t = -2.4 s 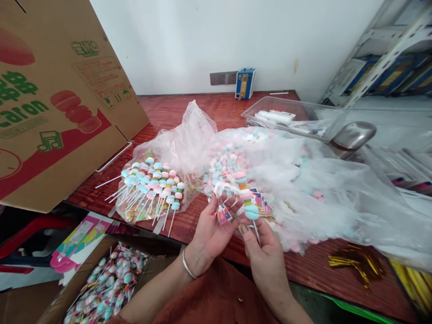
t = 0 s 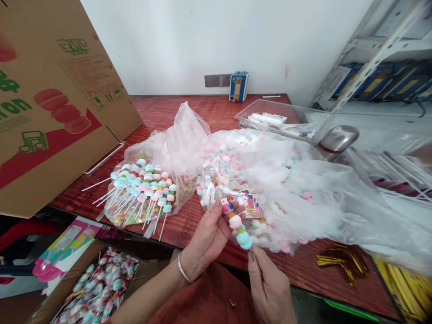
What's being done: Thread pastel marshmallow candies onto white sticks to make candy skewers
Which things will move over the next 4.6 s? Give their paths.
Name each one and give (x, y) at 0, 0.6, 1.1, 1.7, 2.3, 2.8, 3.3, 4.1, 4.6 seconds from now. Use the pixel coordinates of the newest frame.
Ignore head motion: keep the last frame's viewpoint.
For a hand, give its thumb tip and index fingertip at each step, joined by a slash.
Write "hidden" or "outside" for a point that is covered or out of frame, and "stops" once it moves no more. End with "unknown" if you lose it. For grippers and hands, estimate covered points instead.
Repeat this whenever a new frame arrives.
pastel marshmallow skewer: (236, 225) (235, 218) (233, 220) (235, 216) (233, 211) (232, 214) (232, 214) (228, 212) (226, 215)
printed clear candy wrapper: (219, 202) (220, 200) (226, 203) (228, 204) (229, 205) (230, 209) (229, 208) (226, 208) (223, 210)
left hand: (222, 200)/(229, 201) (218, 183)/(222, 179) (221, 186)/(230, 189) (221, 186)/(234, 191) (226, 184)/(230, 185) (229, 192)/(239, 195) (227, 185)/(230, 186) (222, 181)/(227, 186) (223, 182)/(230, 190)
right hand: (251, 257)/(241, 244) (254, 248)/(248, 237) (247, 244)/(240, 252) (250, 237)/(242, 247) (249, 239)/(243, 232) (248, 238)/(240, 230) (244, 237)/(239, 243) (241, 234)/(237, 230) (244, 239)/(237, 230)

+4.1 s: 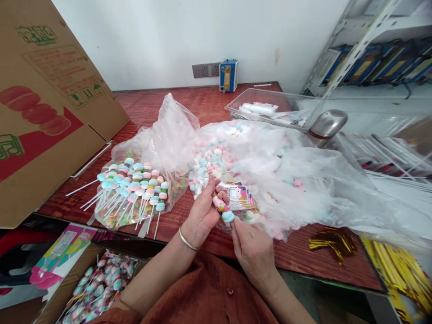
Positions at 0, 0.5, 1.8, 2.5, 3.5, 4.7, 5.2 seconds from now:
pastel marshmallow skewer: (221, 205) (218, 209) (214, 189) (217, 187) (234, 183) (280, 268) (288, 237)
printed clear candy wrapper: (219, 202) (216, 204) (214, 191) (217, 187) (234, 183) (280, 268) (288, 237)
gold twist tie: hidden hidden hidden hidden hidden (296, 240) (269, 242)
left hand: (213, 175)/(218, 180) (214, 176)/(222, 183) (230, 185)/(229, 192) (236, 201)/(242, 195) (247, 214)/(242, 213) (251, 250)/(263, 258) (254, 236)/(265, 229)
right hand: (234, 226)/(230, 223) (237, 230)/(231, 223) (233, 216)/(227, 221) (236, 207)/(233, 208) (306, 249)/(299, 247) (311, 253)/(304, 244) (277, 251)/(277, 272)

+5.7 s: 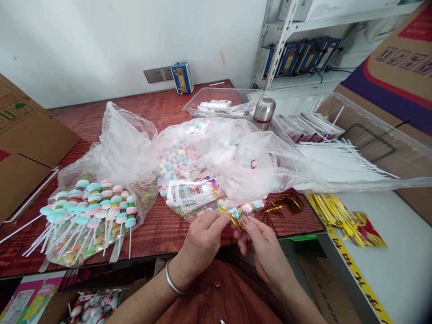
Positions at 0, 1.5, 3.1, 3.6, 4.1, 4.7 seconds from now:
pastel marshmallow skewer: (246, 210) (231, 189) (193, 262) (144, 241) hidden hidden
printed clear candy wrapper: (246, 210) (231, 189) (193, 262) (144, 241) hidden hidden
gold twist tie: (231, 218) (223, 212) hidden hidden hidden hidden
left hand: (222, 222)/(232, 216) (223, 208)/(223, 206) (141, 225)/(218, 220) (140, 260)/(144, 231) unknown
right hand: (240, 218)/(236, 233) (226, 210)/(229, 206) (213, 227)/(212, 232) unknown

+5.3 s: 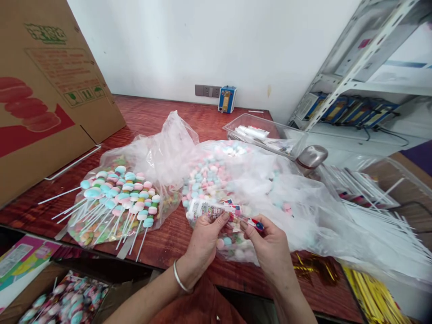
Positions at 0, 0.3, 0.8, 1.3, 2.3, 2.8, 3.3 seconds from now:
printed clear candy wrapper: (226, 214) (221, 213) (218, 215) (219, 216) (213, 219) (195, 220) (62, 257)
left hand: (232, 212)/(229, 214) (225, 210)/(223, 218) (215, 209)/(212, 211) (225, 217)/(221, 228) (213, 218)/(210, 218) (198, 216)/(199, 213) (57, 247)/(53, 250)
right hand: (241, 219)/(244, 227) (240, 222)/(241, 240) (257, 234)/(246, 228) (236, 239)/(231, 226) (238, 246)/(234, 229) (209, 241)/(204, 227) (135, 228)/(132, 233)

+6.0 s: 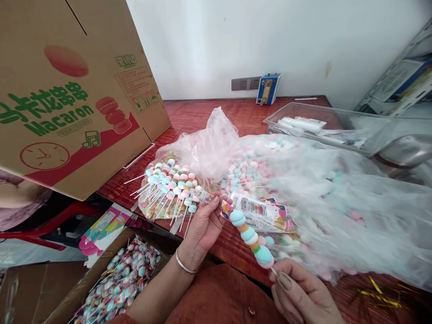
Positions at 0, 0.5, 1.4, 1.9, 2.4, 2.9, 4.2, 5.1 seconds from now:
printed clear candy wrapper: (213, 200) (217, 201) (218, 202) (219, 204) (220, 204) (220, 204) stops
pastel marshmallow skewer: (251, 238) (252, 234) (260, 237) (257, 244) (256, 237) (254, 239) (262, 247) (257, 242)
left hand: (219, 199)/(219, 194) (220, 199)/(222, 195) (220, 198)/(222, 196) (224, 198)/(226, 199) (226, 198)/(227, 195) (225, 199)/(228, 193) (225, 199)/(230, 200) (227, 200)/(232, 203)
right hand: (280, 271)/(270, 284) (274, 269)/(268, 272) (287, 279)/(281, 280) (286, 280)/(280, 290) (276, 281)/(271, 274) (275, 282)/(274, 283) (286, 283)/(272, 291) (280, 282)/(274, 267)

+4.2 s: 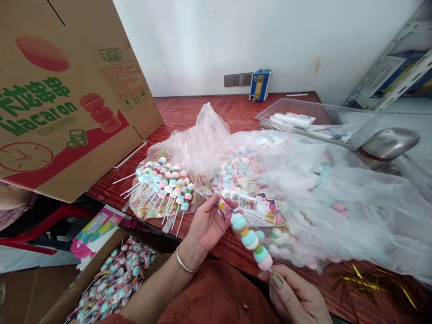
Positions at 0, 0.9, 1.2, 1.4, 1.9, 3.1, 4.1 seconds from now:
printed clear candy wrapper: (215, 201) (214, 200) (215, 200) (219, 205) (217, 203) (229, 204) (232, 199)
pastel marshmallow skewer: (251, 241) (247, 236) (249, 235) (255, 233) (249, 244) (254, 231) (252, 229)
left hand: (216, 195)/(221, 197) (218, 197)/(222, 199) (219, 198)/(223, 200) (221, 200)/(225, 201) (218, 197)/(223, 200) (228, 198)/(231, 199) (235, 192)/(240, 196)
right hand: (273, 274)/(261, 283) (268, 273)/(263, 260) (268, 271)/(266, 258) (270, 270)/(262, 257) (270, 281)/(258, 275) (268, 261)/(263, 252) (269, 256)/(259, 259)

